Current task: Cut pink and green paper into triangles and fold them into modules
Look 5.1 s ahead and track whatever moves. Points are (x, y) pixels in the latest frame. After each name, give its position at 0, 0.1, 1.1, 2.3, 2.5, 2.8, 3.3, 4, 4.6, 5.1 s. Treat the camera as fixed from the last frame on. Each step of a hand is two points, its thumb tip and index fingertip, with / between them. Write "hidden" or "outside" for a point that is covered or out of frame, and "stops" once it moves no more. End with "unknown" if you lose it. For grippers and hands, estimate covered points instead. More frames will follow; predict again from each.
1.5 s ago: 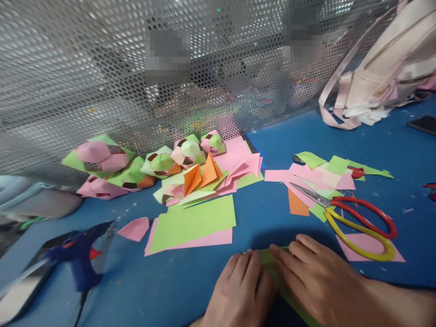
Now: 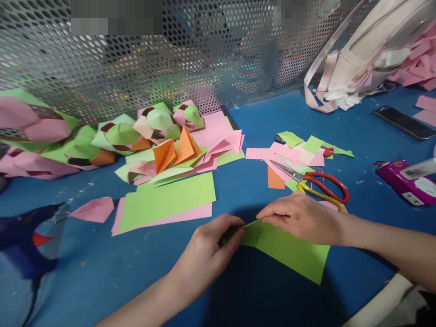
green paper folded into a triangle: (286, 247) (286, 247) (256, 183) (258, 180) (257, 181) (257, 182) stops
red and yellow scissors: (313, 183) (313, 183) (309, 184) hidden hidden hidden (309, 221) (307, 222) stops
left hand: (239, 230)/(244, 234) (241, 230)/(244, 236) (233, 198)/(230, 196) (250, 194)/(245, 188) (250, 196)/(243, 185) (252, 198)/(242, 180) (251, 197)/(237, 176) (252, 197)/(238, 175) stops
right hand: (265, 218)/(256, 219) (265, 219)/(259, 223) (313, 193)/(305, 179) unknown

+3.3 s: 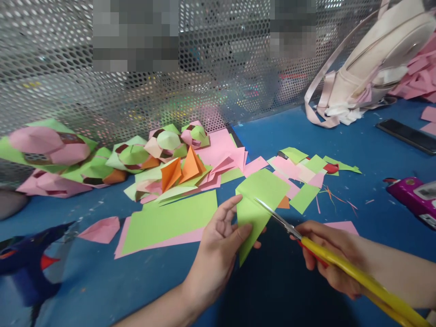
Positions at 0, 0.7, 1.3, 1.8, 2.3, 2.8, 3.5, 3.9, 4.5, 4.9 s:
green paper folded into a triangle: (259, 203) (260, 204) (259, 205) (260, 207) (260, 207) (262, 207) (266, 214) (267, 226) (229, 214) (213, 158)
red and yellow scissors: (317, 252) (316, 249) (314, 249) (314, 250) (313, 250) (309, 250) (306, 249) (304, 245) (309, 191) (306, 191)
left hand: (255, 222)/(240, 197) (255, 222)/(242, 196) (255, 222)/(243, 197) (257, 223)/(245, 198) (257, 224)/(245, 199) (259, 230)/(248, 203) (261, 235)/(251, 208) (262, 238)/(253, 210) (228, 217)/(223, 197) (210, 166)/(209, 151)
right hand: (312, 258)/(291, 241) (301, 252)/(290, 248) (314, 272)/(304, 259) (319, 280)/(299, 250) (301, 248)/(299, 249) (302, 275)/(302, 261) (298, 265)/(297, 259) (288, 232)/(295, 256) (311, 194)/(305, 179) (308, 197)/(303, 181)

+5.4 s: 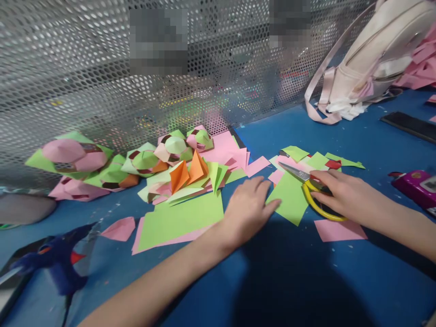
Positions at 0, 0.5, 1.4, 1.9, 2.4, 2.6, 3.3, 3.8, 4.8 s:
green paper piece: (289, 198) (283, 194) (290, 227) (295, 245) (290, 254) (293, 248) (293, 248) (285, 260) (291, 243)
red and yellow scissors: (313, 188) (318, 183) (325, 183) stops
left hand: (277, 199)/(269, 185) (272, 202)/(276, 187) (269, 212)/(261, 201) (261, 220)/(265, 223) (255, 218)/(264, 221) (256, 220)/(264, 219) (259, 222)/(263, 223) (255, 218)/(260, 220) (281, 275)/(277, 248)
right hand: (315, 191)/(311, 176) (320, 186)/(316, 176) (288, 207)/(301, 209) (286, 216)/(283, 221) (288, 224)/(277, 225) (287, 215)/(275, 212) (287, 217)/(280, 219) (288, 231)/(276, 232) (298, 239)/(293, 242)

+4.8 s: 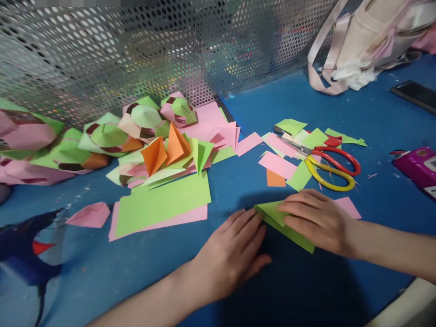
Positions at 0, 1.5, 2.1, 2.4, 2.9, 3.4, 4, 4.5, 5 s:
green paper piece: (283, 223) (278, 230) (273, 229) (272, 230) (272, 229) (273, 229) (272, 228) (273, 226) (277, 223)
left hand: (271, 258)/(268, 231) (242, 211)/(247, 211) (242, 207)/(248, 209) (242, 207)/(248, 209) (246, 207)/(250, 209) (247, 207)/(250, 209) (247, 207)/(250, 209) (248, 206)/(250, 211) (256, 239)/(270, 228)
right hand: (291, 222)/(285, 224) (283, 231)/(275, 231) (284, 237)/(273, 235) (284, 238)/(272, 236) (282, 238)/(271, 237) (283, 236)/(274, 240) (284, 238)/(273, 239) (284, 265)/(273, 240) (286, 287)/(275, 243)

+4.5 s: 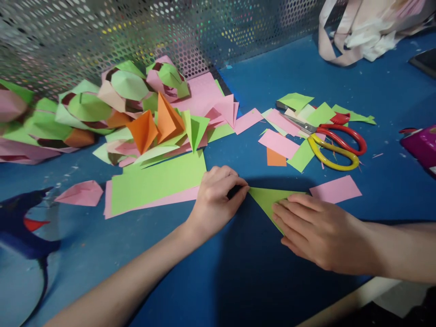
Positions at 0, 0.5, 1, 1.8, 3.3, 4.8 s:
green paper piece: (272, 204) (277, 202) (279, 202) (265, 193) (291, 218) (226, 150)
red and yellow scissors: (326, 142) (326, 142) (326, 142) (326, 142) (326, 142) (312, 186)
left hand: (246, 186)/(249, 190) (254, 217)/(269, 206) (263, 216)/(260, 194) (284, 240)/(273, 210) (273, 208)/(285, 187) (231, 151)/(232, 143)
right hand: (282, 240)/(271, 218) (283, 260)/(273, 221) (283, 259)/(273, 221) (271, 224)/(255, 196) (305, 201)/(283, 196) (303, 194)/(292, 183)

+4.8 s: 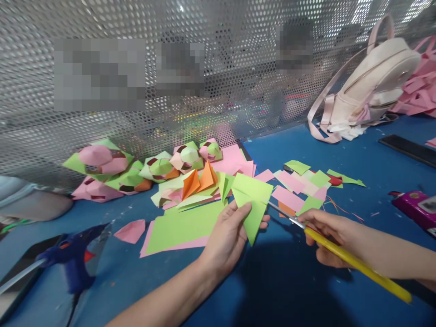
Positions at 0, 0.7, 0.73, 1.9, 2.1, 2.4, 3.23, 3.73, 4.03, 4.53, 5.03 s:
green paper piece: (251, 203) (257, 210) (257, 210) (260, 214) (265, 219) (265, 222) (273, 234) (249, 222) (236, 226) (241, 233) (245, 219)
red and yellow scissors: (317, 236) (313, 241) (313, 241) (313, 244) (312, 246) (313, 246) (310, 247) (315, 252) (321, 224) (308, 202) (312, 198)
green paper offcut strip: hidden hidden hidden hidden hidden hidden hidden (271, 216) (284, 193) (274, 195) (274, 195)
left hand: (255, 204)/(255, 198) (263, 210)/(265, 207) (263, 210)/(265, 207) (265, 213)/(267, 214) (271, 218)/(273, 219) (272, 221)/(275, 222) (280, 231)/(287, 236) (259, 214)/(259, 220) (244, 217)/(243, 221) (244, 231)/(246, 223) (252, 241)/(245, 217)
right hand: (310, 244)/(300, 233) (304, 245)/(297, 240) (304, 244)/(298, 239) (306, 251)/(301, 243) (301, 248)/(301, 246) (308, 259)/(297, 239) (298, 236)/(289, 244) (310, 250)/(295, 231) (321, 229)/(311, 218) (307, 199)/(310, 194) (255, 217)/(259, 221)

